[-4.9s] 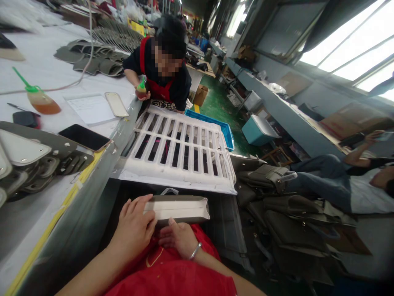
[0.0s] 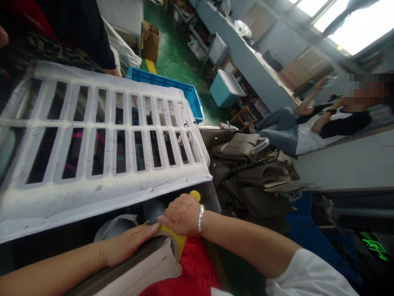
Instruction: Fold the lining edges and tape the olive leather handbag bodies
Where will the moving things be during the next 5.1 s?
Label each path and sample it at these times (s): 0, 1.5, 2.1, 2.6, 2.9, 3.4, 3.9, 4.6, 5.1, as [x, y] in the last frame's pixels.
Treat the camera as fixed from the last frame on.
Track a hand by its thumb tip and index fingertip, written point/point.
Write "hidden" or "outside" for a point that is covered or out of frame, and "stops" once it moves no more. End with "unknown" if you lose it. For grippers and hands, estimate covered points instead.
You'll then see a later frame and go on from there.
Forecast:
olive leather handbag body with cream lining: [139, 270] [140, 279] [149, 279] outside outside outside outside outside outside
yellow forked scraper tool: [182, 226] [185, 229] [192, 236] [205, 246] [204, 240] [222, 287] [204, 278] [189, 275] [170, 265]
left hand: [153, 232]/[160, 239] [171, 235]/[175, 245] [184, 246]/[188, 236] [177, 257]/[174, 233] [182, 248]/[173, 243] [178, 274]/[173, 233] [168, 273]/[180, 235] [152, 284]/[175, 240] [156, 277]/[170, 237]
right hand: [159, 219]/[171, 219] [163, 230]/[171, 225] [173, 238]/[177, 235] [195, 231]/[200, 233] [202, 224]/[206, 240] [220, 290]/[208, 271] [194, 288]/[190, 277] [181, 279]/[179, 273] [168, 271]/[168, 252]

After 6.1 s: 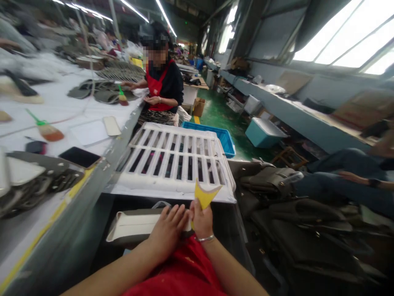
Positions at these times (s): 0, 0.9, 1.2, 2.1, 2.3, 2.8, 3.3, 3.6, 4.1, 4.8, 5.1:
olive leather handbag body with cream lining: [147, 225] [152, 221] [152, 221] [160, 225] [161, 225] [156, 224] [146, 231] [147, 231] [152, 227] [153, 225] [156, 222]
yellow forked scraper tool: [203, 201] [123, 199] [127, 198] [137, 202] [141, 202] [166, 199] [144, 217] [156, 251] [121, 278] [90, 276] [92, 272]
left hand: [189, 239]/[190, 214] [98, 201]/[119, 200] [113, 196]/[125, 206] [129, 204]/[127, 215] [136, 209]/[137, 210] [110, 212]/[126, 209] [116, 215]/[126, 211] [110, 219]/[124, 217] [98, 212]/[125, 212] [98, 213]/[122, 210] [108, 208]/[125, 209]
right hand: [196, 197]/[193, 203] [104, 201]/[119, 197] [108, 208]/[113, 202] [117, 209]/[125, 205] [118, 205]/[130, 205] [156, 178]/[165, 193] [139, 194]/[146, 215] [155, 247]/[158, 249] [119, 264]/[124, 269] [102, 255]/[93, 265] [100, 252]/[96, 265]

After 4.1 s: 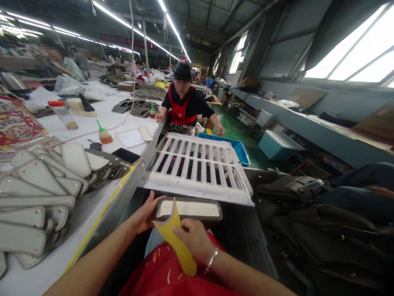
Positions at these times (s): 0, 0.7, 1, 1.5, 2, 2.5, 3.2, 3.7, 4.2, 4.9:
yellow forked scraper tool: [176, 238] [150, 238] [153, 233] [161, 226] [162, 225] [160, 231] [180, 232] hidden hidden hidden
left hand: [155, 192]/[168, 197] [153, 194]/[164, 197] [158, 191]/[165, 197] [161, 190]/[167, 195] [165, 190]/[168, 196] [175, 196]/[174, 193] [158, 185]/[162, 188] unknown
right hand: [175, 228]/[176, 234] [157, 225]/[150, 231] [159, 219]/[153, 231] [164, 216]/[158, 230] [167, 212]/[161, 230] [162, 216]/[158, 226] [183, 220]/[179, 234] [119, 281]/[125, 284] [227, 202]/[223, 199] [217, 198]/[210, 200]

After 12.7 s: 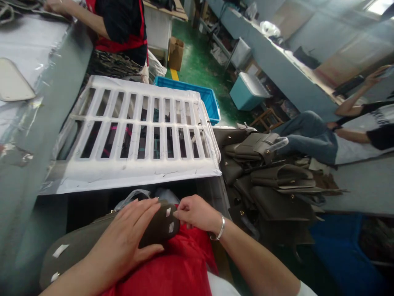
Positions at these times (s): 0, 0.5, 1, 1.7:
olive leather base panel with studs: [110, 243] [118, 236] [119, 233] [119, 237]
left hand: [155, 244]/[158, 210] [161, 233]/[170, 206] [163, 237]/[173, 213] [33, 262]/[35, 268]
right hand: [175, 214]/[179, 218] [179, 215]/[182, 220] [180, 215]/[184, 217] [167, 212]/[171, 201]

